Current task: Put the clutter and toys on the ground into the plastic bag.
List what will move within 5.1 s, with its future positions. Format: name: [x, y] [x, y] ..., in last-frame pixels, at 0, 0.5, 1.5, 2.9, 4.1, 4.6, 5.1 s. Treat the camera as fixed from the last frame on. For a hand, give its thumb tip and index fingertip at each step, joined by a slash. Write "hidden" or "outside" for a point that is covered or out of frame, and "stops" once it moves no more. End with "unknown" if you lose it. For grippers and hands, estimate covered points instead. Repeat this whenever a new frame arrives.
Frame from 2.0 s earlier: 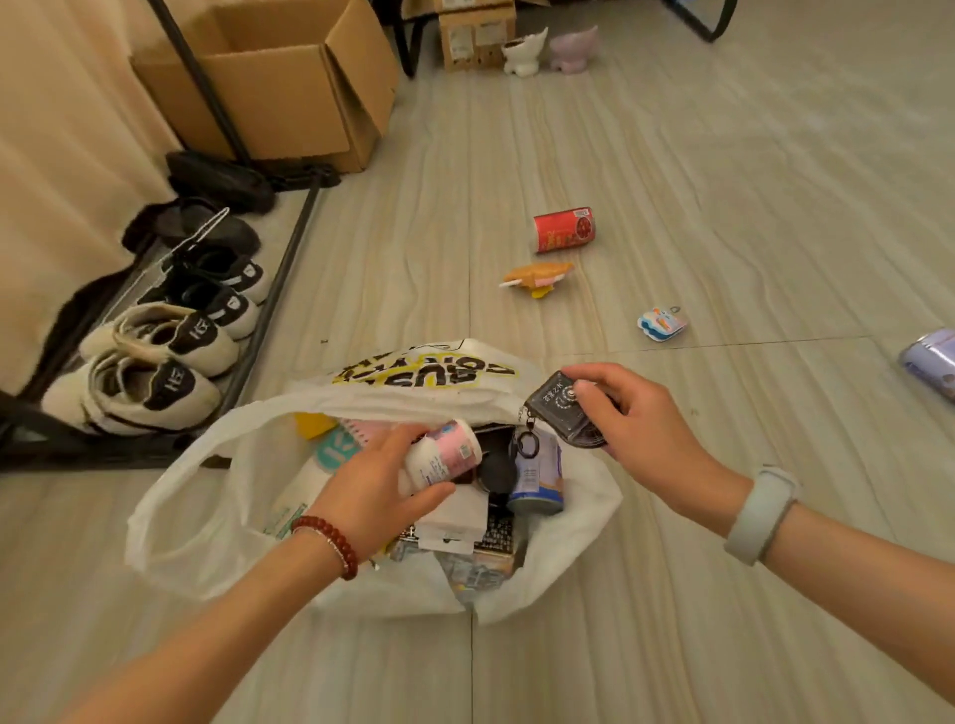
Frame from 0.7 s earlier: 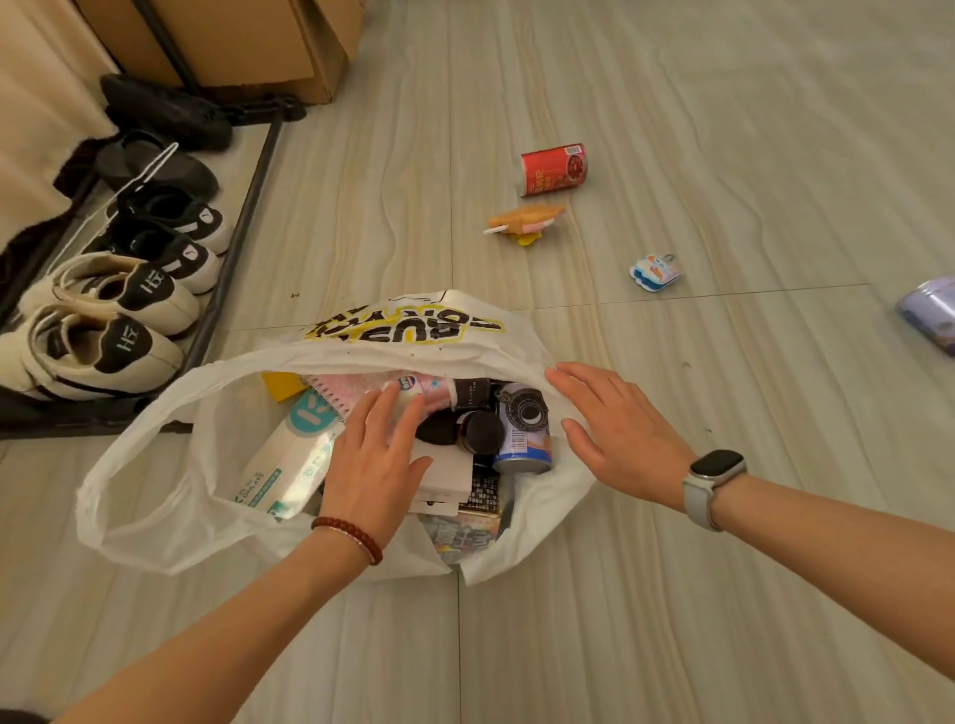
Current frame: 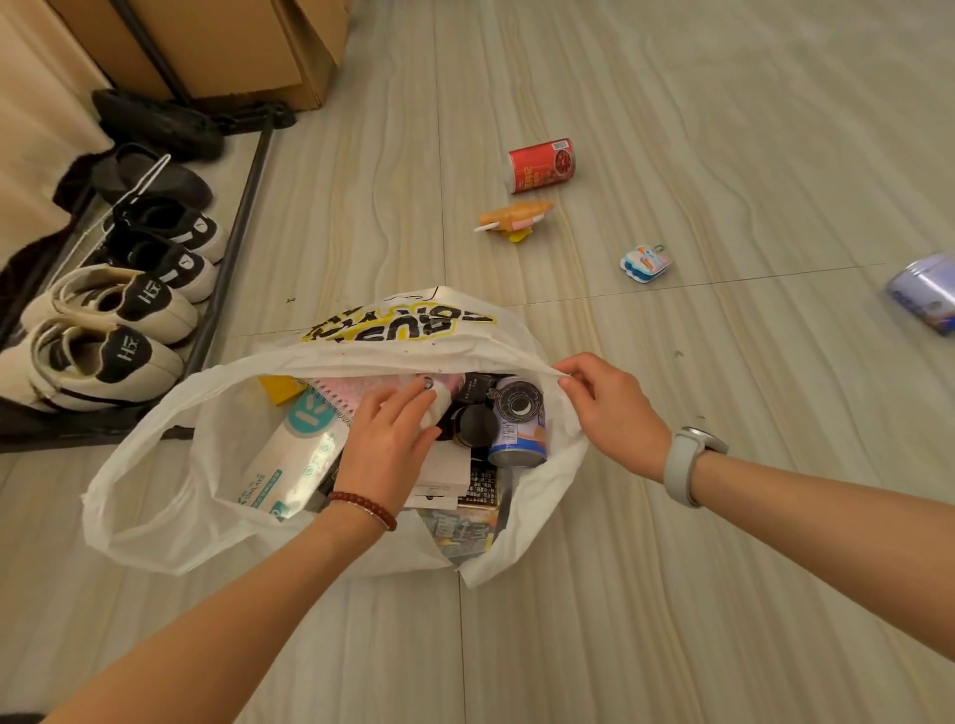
white printed plastic bag: [373, 436] [364, 432] [359, 394] [359, 394] [359, 394] [454, 435] [416, 422]
small blue and white toy: [645, 264] [645, 264] [657, 260] [678, 308] [249, 436] stops
lavender and blue can: [925, 291] [925, 291] [925, 291] [751, 382] [316, 419] [261, 394] [282, 338]
left hand: [429, 440]/[426, 397] [453, 431]/[459, 397] [671, 283]/[657, 243] [685, 314]/[681, 283] [213, 426]/[141, 395] [165, 386]/[187, 414] [101, 284]/[127, 324]
right hand: [562, 372]/[550, 368] [561, 382]/[547, 364] [741, 380]/[761, 358] [726, 397]/[760, 370] [311, 453]/[320, 361] [310, 396]/[297, 384] [322, 391]/[305, 367]

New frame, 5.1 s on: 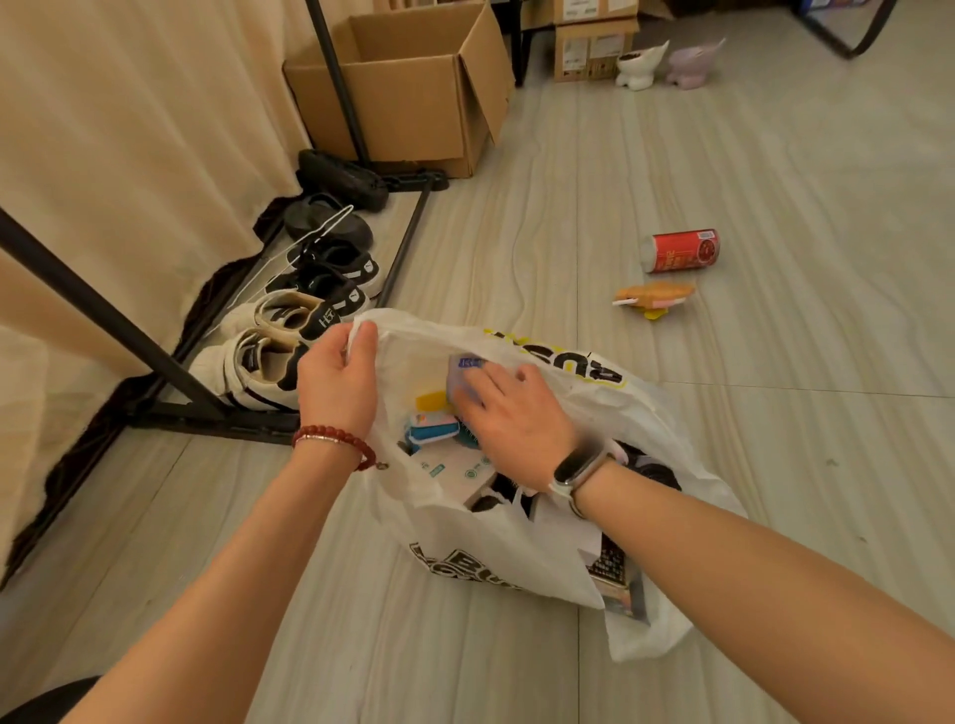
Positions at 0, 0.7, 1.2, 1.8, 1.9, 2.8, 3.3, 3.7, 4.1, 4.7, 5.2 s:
white printed plastic bag: [537, 478] [516, 488] stops
orange animal-shaped toy: [655, 297] [655, 297] [655, 297] [655, 297] [655, 297] [655, 297] [651, 287] [646, 296] [597, 259] [610, 502] [517, 420]
red can: [680, 251] [680, 251] [680, 251] [680, 251] [680, 251] [680, 251] [677, 238] [681, 242] [645, 158] [503, 470] [454, 389]
left hand: [365, 319]/[378, 354] [498, 412]/[476, 358] [686, 247]/[651, 223] unknown
right hand: [488, 435]/[475, 410] [652, 460]/[633, 410] [937, 305]/[891, 299] unknown

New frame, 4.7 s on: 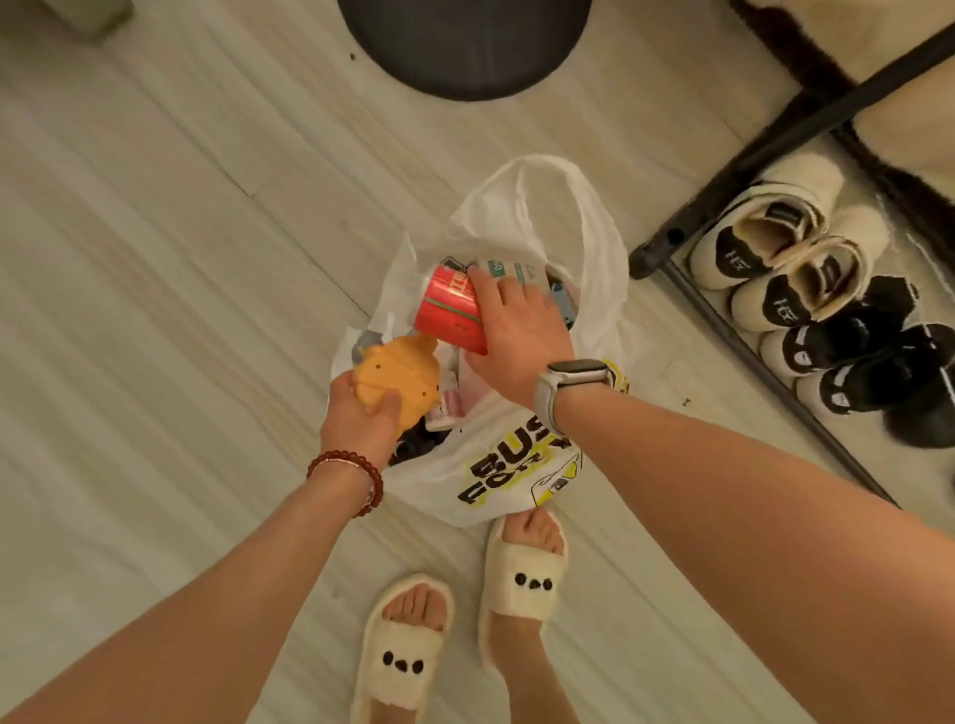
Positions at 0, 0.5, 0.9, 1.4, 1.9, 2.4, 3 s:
white printed plastic bag: [485, 366] [485, 366] [478, 387] [485, 385] [474, 388] [457, 396] [450, 394]
orange animal-shaped toy: [398, 379] [508, 374] [492, 384] [476, 389] stops
red can: [458, 311] [550, 324] [520, 311] stops
left hand: [393, 389]/[366, 365] [495, 378]/[461, 349] [523, 445]/[515, 378] [390, 519]/[371, 532] [243, 585]/[258, 583] [258, 607]/[261, 602] [247, 609]/[236, 623]
right hand: [469, 339]/[477, 260] [607, 363]/[595, 333] [590, 428]/[584, 425] [614, 455]/[611, 446] [525, 308]/[502, 217] [530, 302]/[550, 334] [666, 465]/[677, 516]

